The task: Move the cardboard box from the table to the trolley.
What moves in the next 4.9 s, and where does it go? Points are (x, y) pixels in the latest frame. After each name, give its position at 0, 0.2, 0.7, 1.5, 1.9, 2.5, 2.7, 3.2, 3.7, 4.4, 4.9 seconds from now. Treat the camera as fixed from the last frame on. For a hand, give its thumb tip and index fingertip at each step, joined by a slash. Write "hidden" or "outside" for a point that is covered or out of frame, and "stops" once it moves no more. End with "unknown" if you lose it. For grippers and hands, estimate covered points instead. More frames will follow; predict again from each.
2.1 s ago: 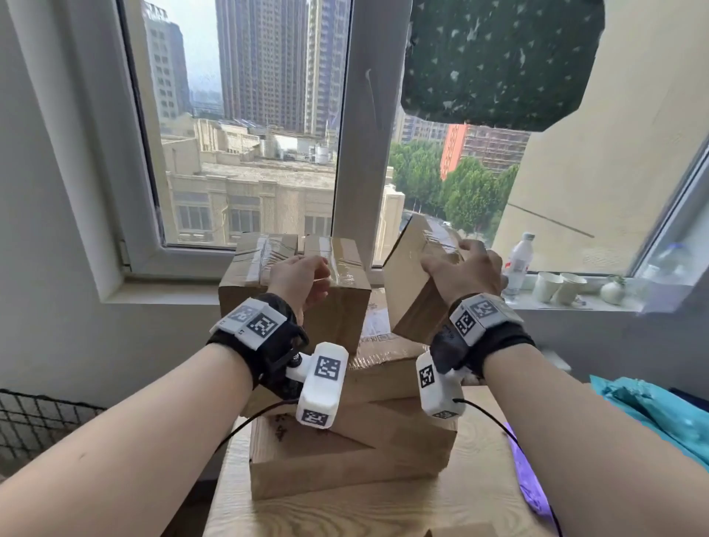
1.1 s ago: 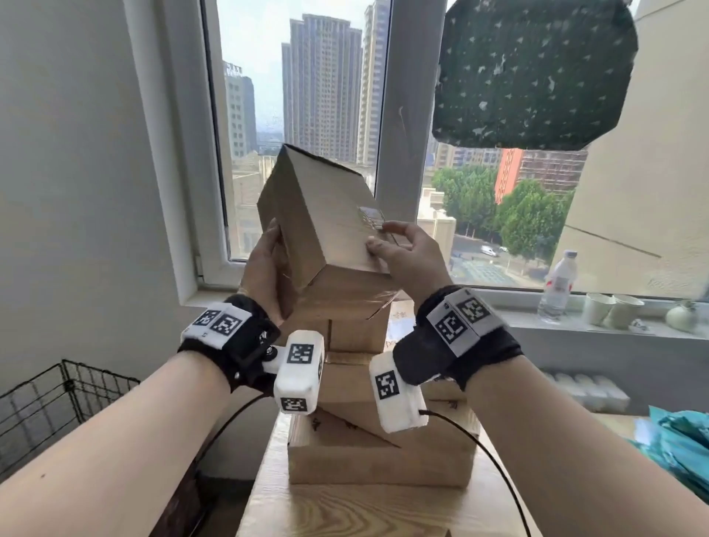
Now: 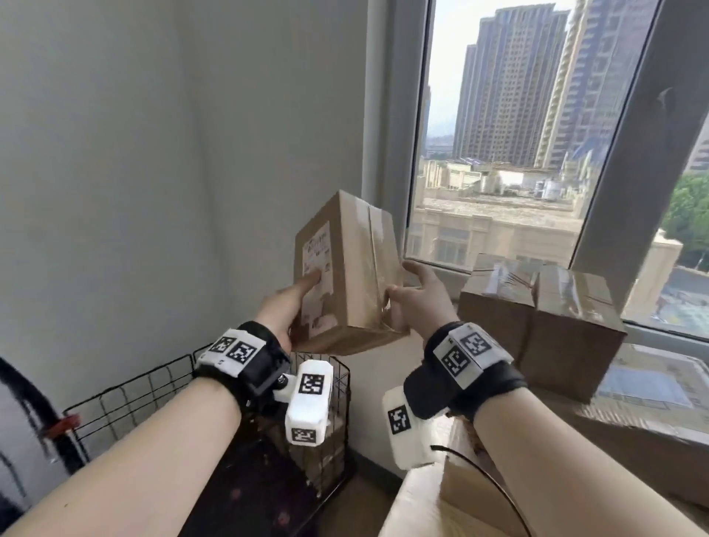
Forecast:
cardboard box with torn white label: (347, 271) (314, 290) (254, 293) (237, 371) (242, 430) (238, 452) (239, 458) (245, 450) (253, 452) stops
left hand: (326, 268)/(321, 290) (296, 284)/(274, 300) (214, 275)/(223, 291) (214, 340)/(205, 353) (228, 391)/(218, 402) (229, 426)/(230, 426) (229, 428)/(229, 430) (236, 422)/(235, 428) (227, 382)/(230, 384) (266, 308)/(271, 305) (350, 279)/(354, 272)
right hand: (384, 285)/(397, 264) (315, 279)/(334, 294) (259, 289)/(258, 285) (239, 348)/(241, 346) (257, 388)/(256, 391) (249, 410)/(253, 410) (248, 415)/(253, 413) (256, 412)/(248, 416) (256, 380)/(255, 381) (279, 323)/(277, 317) (384, 298)/(373, 287)

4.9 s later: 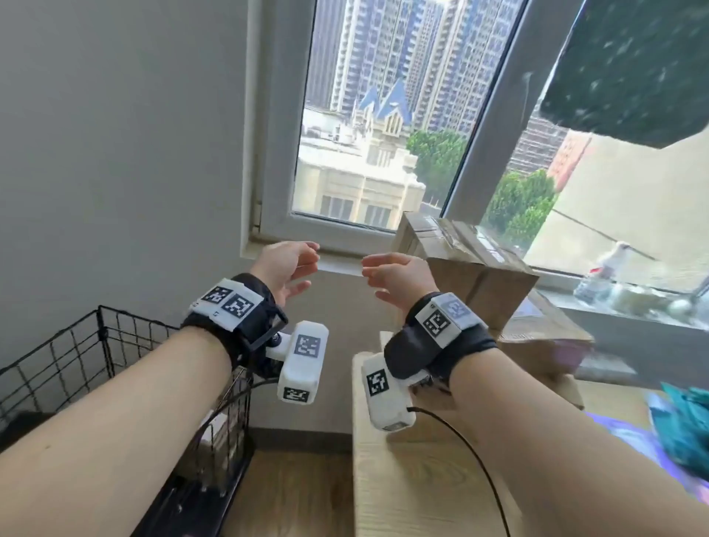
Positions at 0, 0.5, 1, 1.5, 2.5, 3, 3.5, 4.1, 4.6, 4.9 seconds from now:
cardboard box with yellow-marked label: (438, 255) (438, 255) (434, 260) (430, 259) (396, 230) (295, 270) (152, 327) (70, 360) (61, 410) (55, 442)
left hand: (312, 256)/(322, 248) (425, 243)/(416, 241) (478, 248)/(431, 222) (480, 264)/(425, 232) (386, 229)/(377, 233) (257, 281)/(258, 278) (102, 353)/(101, 351) (20, 382)/(35, 375) (36, 420)/(45, 418) (35, 443)/(37, 453)
right hand: (370, 278)/(359, 267) (524, 251)/(515, 238) (514, 248)/(508, 239) (506, 260)/(492, 252) (461, 219)/(457, 205) (335, 266)/(335, 263) (207, 307)/(194, 297) (134, 333)/(118, 323) (122, 364)/(118, 368) (108, 393)/(107, 398)

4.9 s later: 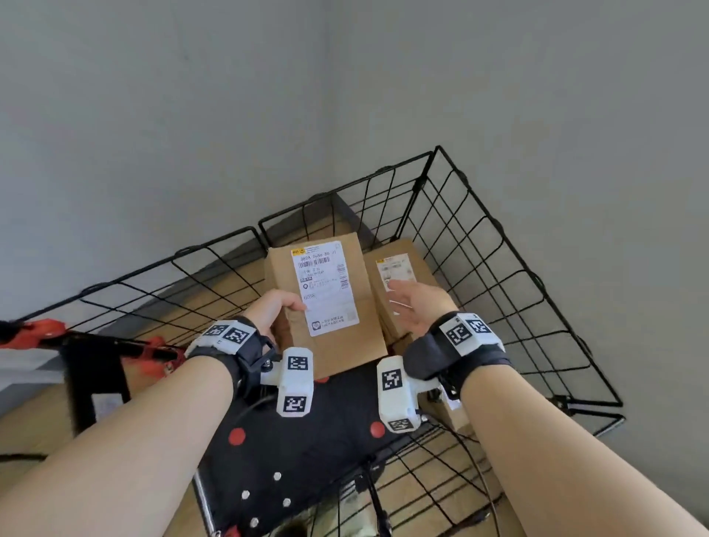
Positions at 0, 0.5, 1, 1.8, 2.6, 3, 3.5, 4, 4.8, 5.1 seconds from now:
cardboard box with yellow-marked label: (326, 304) (342, 312) (346, 309) (345, 305) (286, 466) hidden hidden hidden hidden hidden
left hand: (308, 313)/(310, 307) (327, 317)/(330, 315) (340, 303)/(340, 302) (327, 298)/(315, 303) (383, 401)/(400, 381) unknown
right hand: (390, 290)/(386, 288) (396, 290)/(389, 287) (393, 293)/(389, 289) (408, 296)/(400, 289) outside/(498, 493) unknown

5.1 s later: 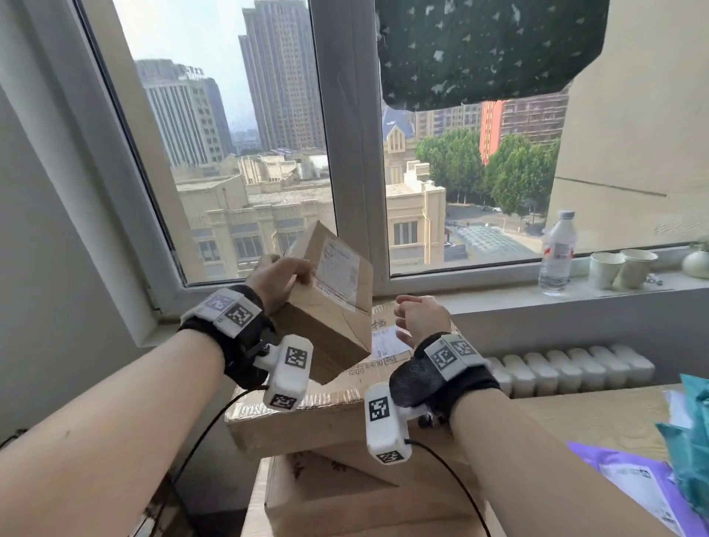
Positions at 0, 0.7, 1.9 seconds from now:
cardboard box with yellow-marked label: (325, 301) (107, 349) outside
left hand: (310, 281)/(304, 279) (42, 371)/(26, 366) outside
right hand: (400, 310)/(392, 301) (147, 325)/(164, 337) outside

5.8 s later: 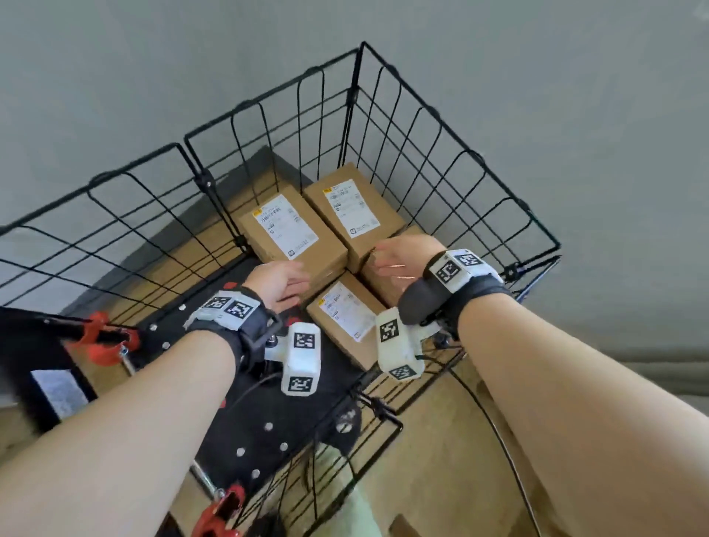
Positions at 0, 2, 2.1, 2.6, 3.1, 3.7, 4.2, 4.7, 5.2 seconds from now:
small cardboard box with blue-marked label: hidden outside outside outside outside outside outside (345, 306) (356, 300)
left hand: (299, 275)/(306, 266) outside outside outside outside outside unknown
right hand: (380, 249)/(379, 249) outside outside outside outside outside outside (412, 268)/(402, 232) (370, 275)/(368, 272)

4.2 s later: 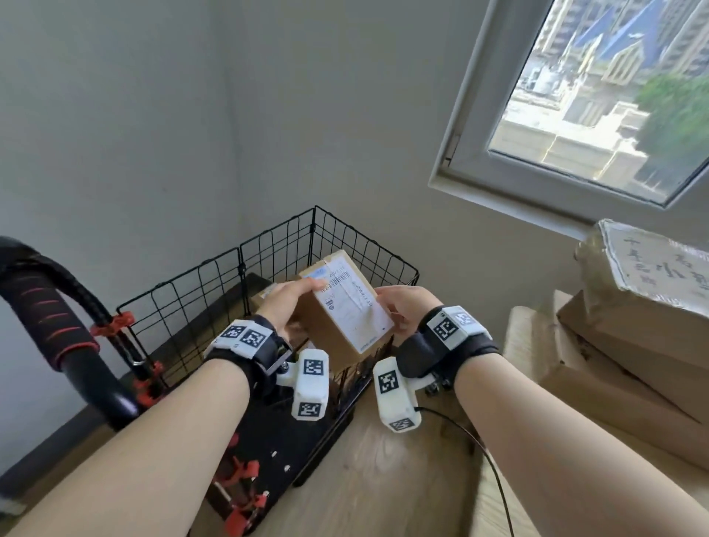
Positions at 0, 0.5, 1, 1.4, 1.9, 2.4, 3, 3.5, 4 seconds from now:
small cardboard box with blue-marked label: (343, 308) (323, 273) (329, 320) (326, 337) (328, 341) (323, 344) (324, 352) stops
left hand: (327, 285)/(316, 286) (310, 257)/(305, 260) (318, 304)/(319, 307) (315, 334)/(316, 333) (314, 346)/(314, 344) (306, 357)/(306, 356) (304, 353)/(308, 350) (296, 319)/(300, 318) (326, 252)/(332, 247)
right hand: (374, 299)/(370, 293) (343, 257)/(339, 253) (334, 305)/(333, 308) (326, 317)/(324, 317) (332, 316)/(330, 318) (327, 313)/(326, 317) (329, 315)/(330, 319) (335, 281)/(333, 285) (380, 274)/(375, 270)

